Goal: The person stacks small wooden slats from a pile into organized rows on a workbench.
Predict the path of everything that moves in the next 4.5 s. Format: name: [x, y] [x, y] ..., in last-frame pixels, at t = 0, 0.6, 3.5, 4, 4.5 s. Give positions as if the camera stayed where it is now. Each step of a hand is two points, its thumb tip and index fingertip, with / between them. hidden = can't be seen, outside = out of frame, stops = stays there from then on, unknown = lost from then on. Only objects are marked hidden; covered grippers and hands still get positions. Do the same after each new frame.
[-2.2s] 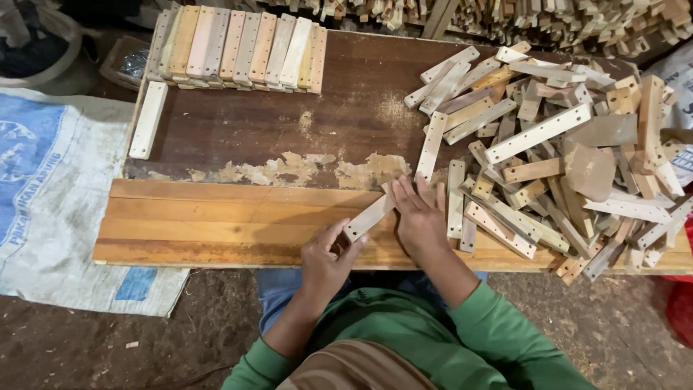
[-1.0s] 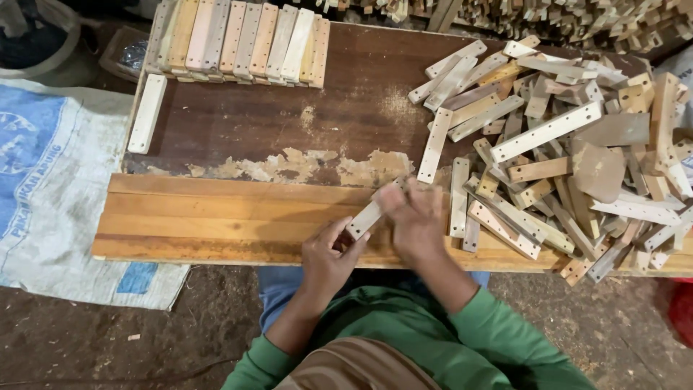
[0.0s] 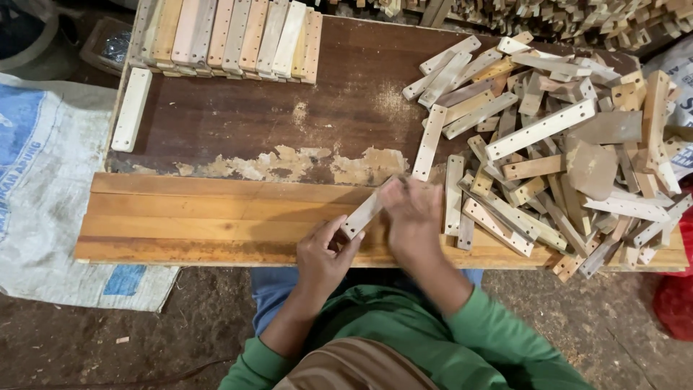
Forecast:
small brown piece of sandpaper: [398, 192] [370, 214] [369, 201] [392, 184] [402, 185]
left hand: [357, 234]/[344, 216] [359, 237]/[344, 217] [352, 235]/[345, 227] [358, 233]/[350, 223] [360, 236]/[356, 226]
right hand: [396, 215]/[378, 189] [381, 230]/[356, 207] [407, 197]/[375, 187] [401, 205]/[379, 180] [406, 200]/[385, 176]

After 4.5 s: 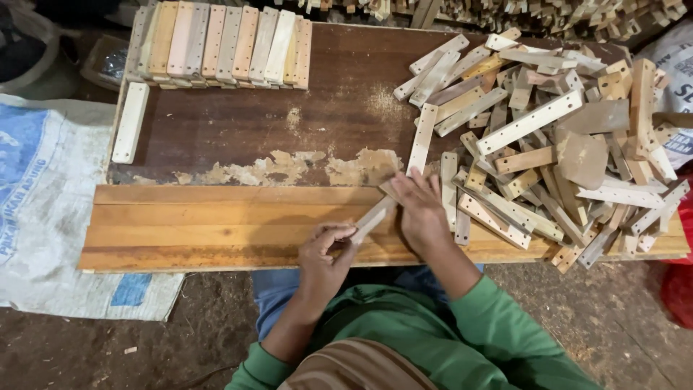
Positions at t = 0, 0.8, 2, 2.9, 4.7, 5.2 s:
small brown piece of sandpaper: [398, 187] [364, 231] [407, 197] [369, 221] [366, 221] [377, 205]
left hand: [358, 238]/[354, 229] [361, 246]/[332, 224] [365, 248]/[341, 224] [360, 243]/[339, 222] [356, 243]/[348, 239] [362, 240]/[356, 235]
right hand: [404, 202]/[381, 179] [382, 246]/[362, 223] [411, 220]/[399, 188] [383, 232]/[390, 222] [382, 240]/[359, 217] [409, 207]/[389, 189]

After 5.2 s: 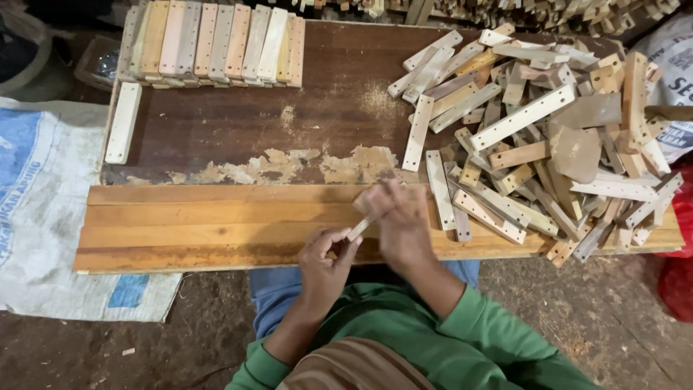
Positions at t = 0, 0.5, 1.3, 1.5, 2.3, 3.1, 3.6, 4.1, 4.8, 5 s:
grey-brown wooden slat with holes: [372, 216] [376, 217] [379, 216] [379, 215] [145, 118] [145, 124] stops
pale cream wooden slat with holes: [418, 133] [418, 133] [418, 133] [418, 133] [418, 133] [418, 133] [425, 128] [380, 202] [379, 203] [373, 209]
small brown piece of sandpaper: [372, 200] [392, 189] [386, 211] [392, 203] [241, 174] [340, 190] [450, 199] [413, 185] [361, 226] [394, 184]
left hand: [358, 236]/[351, 231] [362, 241]/[352, 230] [361, 244]/[340, 221] [361, 245]/[344, 225] [154, 145]/[125, 154] [210, 148]/[180, 138] [415, 172]/[401, 159] [367, 232]/[350, 213] [359, 235]/[340, 214] [361, 236]/[332, 212]
right hand: [404, 203]/[384, 185] [399, 210]/[381, 187] [388, 232]/[382, 217] [394, 225]/[377, 203] [264, 178]/[230, 173] [348, 198]/[349, 174] [447, 205]/[462, 202] [409, 201]/[397, 183] [368, 233]/[345, 217] [394, 199]/[376, 181]

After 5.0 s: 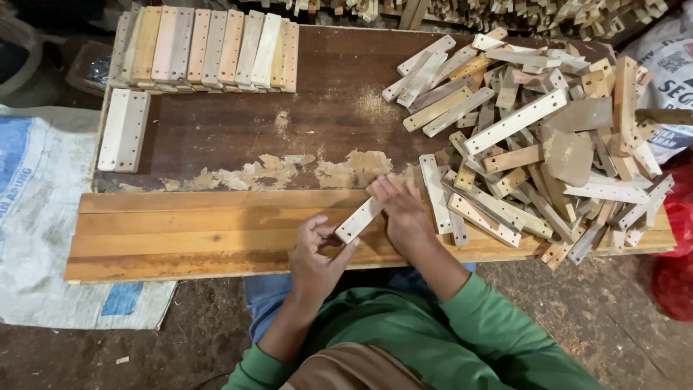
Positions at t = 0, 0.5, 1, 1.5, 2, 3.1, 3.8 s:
small brown piece of sandpaper: [386, 190] [393, 189] [371, 223] [351, 234] [372, 198] [371, 203] [379, 207]
right hand: [386, 204]/[368, 186] [389, 212]/[371, 186] [383, 239]/[362, 214] [362, 244]/[340, 224] [379, 212]/[356, 192] [383, 218]/[371, 187] [382, 220]/[388, 183]

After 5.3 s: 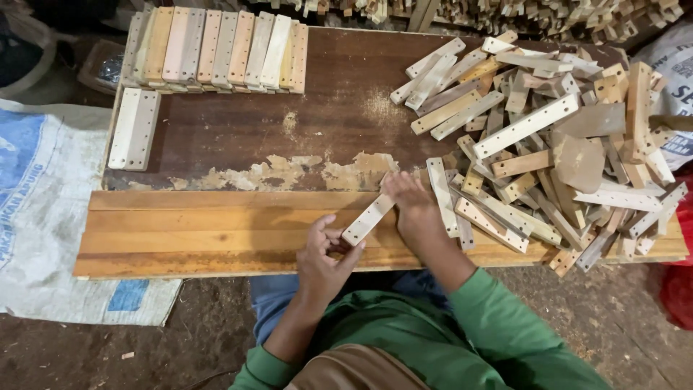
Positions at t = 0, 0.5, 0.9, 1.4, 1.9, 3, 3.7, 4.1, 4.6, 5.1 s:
pale cream wooden slat with holes: [371, 217] [371, 208] [370, 201] [375, 211] [373, 208] [374, 217] [369, 215] [369, 215] [368, 204] [379, 213]
small brown piece of sandpaper: [398, 185] [402, 179] [410, 173] [400, 178] [374, 191] [362, 235] [395, 185] [398, 182] [402, 178] [409, 178]
left hand: [358, 245]/[332, 217] [361, 236]/[338, 218] [354, 223]/[347, 215] [362, 233]/[356, 219] [358, 237]/[353, 222] [356, 239]/[333, 217] [361, 242]/[332, 214] [362, 243]/[333, 213] [359, 225]/[343, 217] [365, 236]/[358, 229]
right hand: [395, 195]/[382, 182] [401, 190]/[388, 171] [416, 184]/[408, 166] [403, 200]/[387, 172] [395, 226]/[363, 193] [371, 249]/[353, 223] [399, 205]/[384, 173] [397, 212]/[382, 178] [401, 200]/[393, 170] [412, 199]/[396, 169]

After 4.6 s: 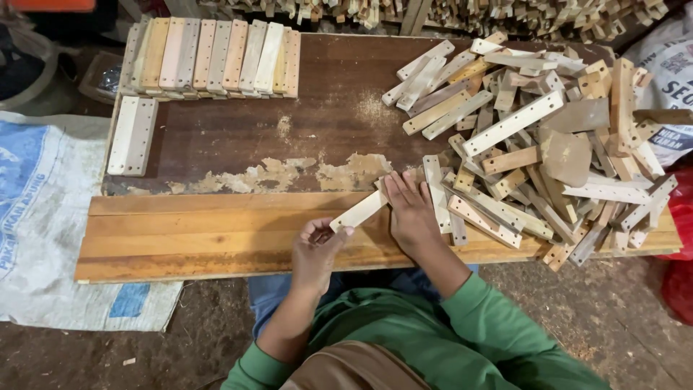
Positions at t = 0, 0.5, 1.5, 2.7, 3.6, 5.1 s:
pale cream wooden slat with holes: [362, 210] [372, 219] [186, 147] [164, 138] stops
long white wooden slat with holes: [513, 125] [513, 125] [513, 125] [513, 125] [536, 121] [371, 215]
small brown piece of sandpaper: [394, 184] [400, 183] [253, 167] [277, 159] [528, 203] [402, 187]
left hand: [351, 230]/[336, 222] [358, 241]/[350, 234] [185, 178]/[168, 179] [267, 182]/[261, 170] [499, 150]/[499, 134] [364, 238]/[348, 219]
right hand: [393, 206]/[385, 176] [403, 204]/[388, 175] [259, 178]/[247, 164] [276, 179]/[284, 161] [523, 203]/[544, 185] [399, 205]/[385, 183]

